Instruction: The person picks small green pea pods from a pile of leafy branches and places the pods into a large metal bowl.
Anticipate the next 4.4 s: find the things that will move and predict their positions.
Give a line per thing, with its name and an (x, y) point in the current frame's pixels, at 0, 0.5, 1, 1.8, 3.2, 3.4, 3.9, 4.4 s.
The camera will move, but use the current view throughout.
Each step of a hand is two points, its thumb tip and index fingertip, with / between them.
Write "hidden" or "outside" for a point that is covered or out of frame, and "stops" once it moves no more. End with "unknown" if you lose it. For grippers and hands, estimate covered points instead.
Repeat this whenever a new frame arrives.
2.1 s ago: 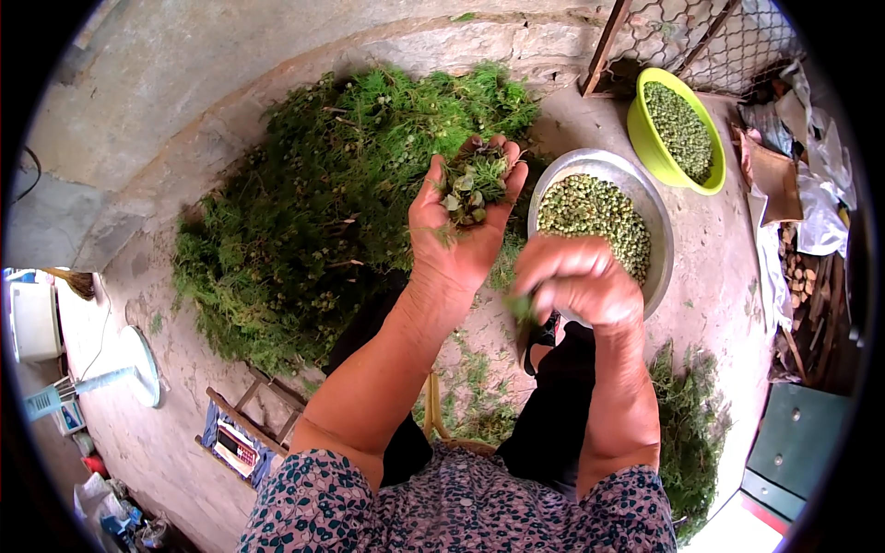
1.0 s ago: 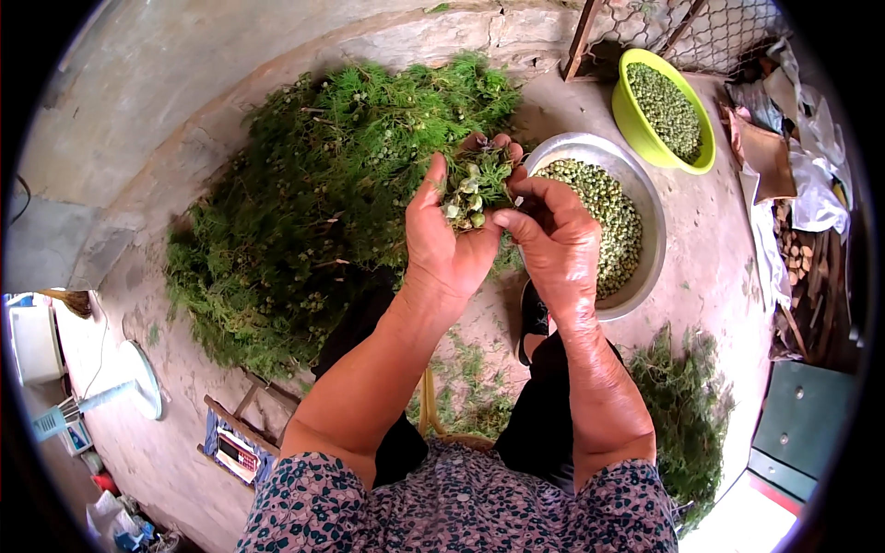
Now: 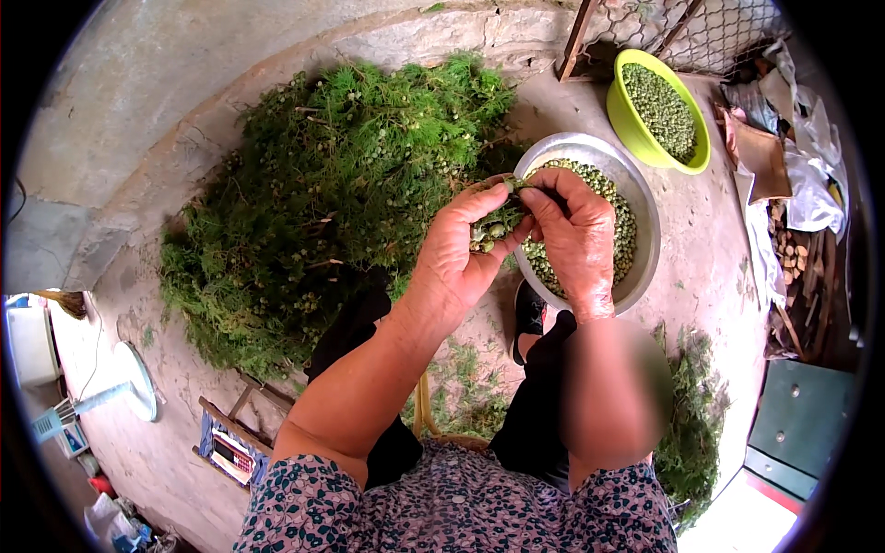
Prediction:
bunch of leafy sprigs with green pods: (496, 218) (490, 215) (481, 206) (510, 238) (482, 209) (485, 215) (496, 222) (502, 233)
left hand: (495, 184)/(499, 180) (481, 176)/(496, 182) (465, 164)/(484, 173) (501, 187)/(519, 198) (458, 164)/(491, 174) (463, 169)/(492, 178) (493, 182)/(502, 184) (509, 201)/(511, 201)
right hand: (529, 195)/(529, 186) (553, 197)/(549, 192) (536, 212)/(533, 194) (545, 186)/(534, 185) (516, 213)/(515, 191) (525, 210)/(524, 195) (531, 213)/(523, 188) (541, 197)/(533, 188)

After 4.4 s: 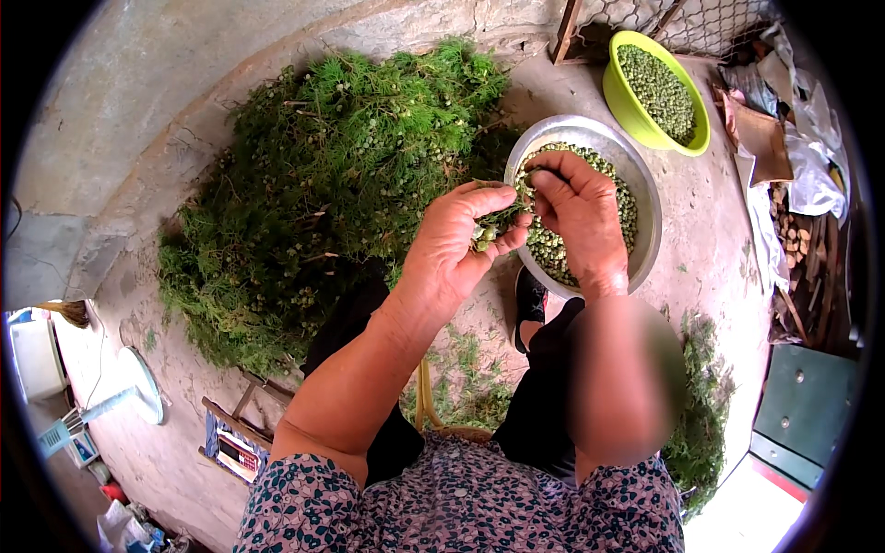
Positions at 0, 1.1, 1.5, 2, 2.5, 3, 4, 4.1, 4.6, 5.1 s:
bunch of leafy sprigs with green pods: (496, 220) (482, 200) (481, 191) (482, 193) (490, 202) (495, 217) (347, 206) (341, 209) (324, 223) (319, 229)
left hand: (503, 186)/(504, 186) (456, 157)/(495, 159) (444, 156)/(490, 151) (443, 154)/(491, 148) (476, 164)/(487, 164) (495, 183)/(493, 181) (324, 173)/(345, 157) (315, 176)/(337, 159) (306, 189)/(320, 164) (299, 194)/(317, 167)
right hand: (536, 181)/(528, 172) (510, 191)/(511, 181) (590, 157)/(580, 154) (525, 189)/(525, 168) (528, 179)/(527, 162) (525, 181)/(519, 174) (494, 287)/(493, 289) (493, 294)/(496, 290) (460, 293)/(452, 285) (478, 285)/(483, 278)

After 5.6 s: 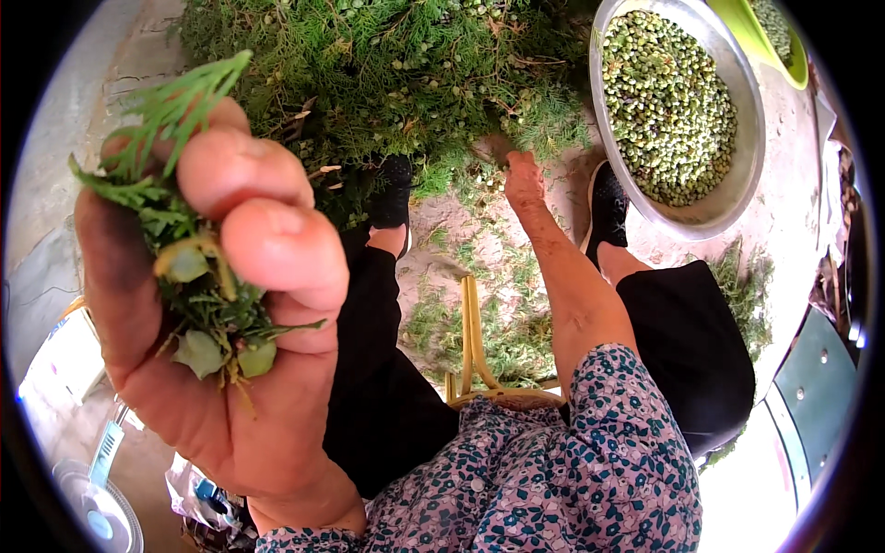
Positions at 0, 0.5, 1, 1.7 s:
bunch of leafy sprigs with green pods: (205, 276) (214, 251) (203, 277) (208, 281)
left hand: (99, 245)/(147, 121) (110, 240)/(167, 104) (99, 257)/(143, 125) (106, 257)/(158, 114)
right hand: (509, 172)/(509, 157) (649, 128)/(662, 120) (494, 198)/(499, 176) (496, 207)/(497, 189)

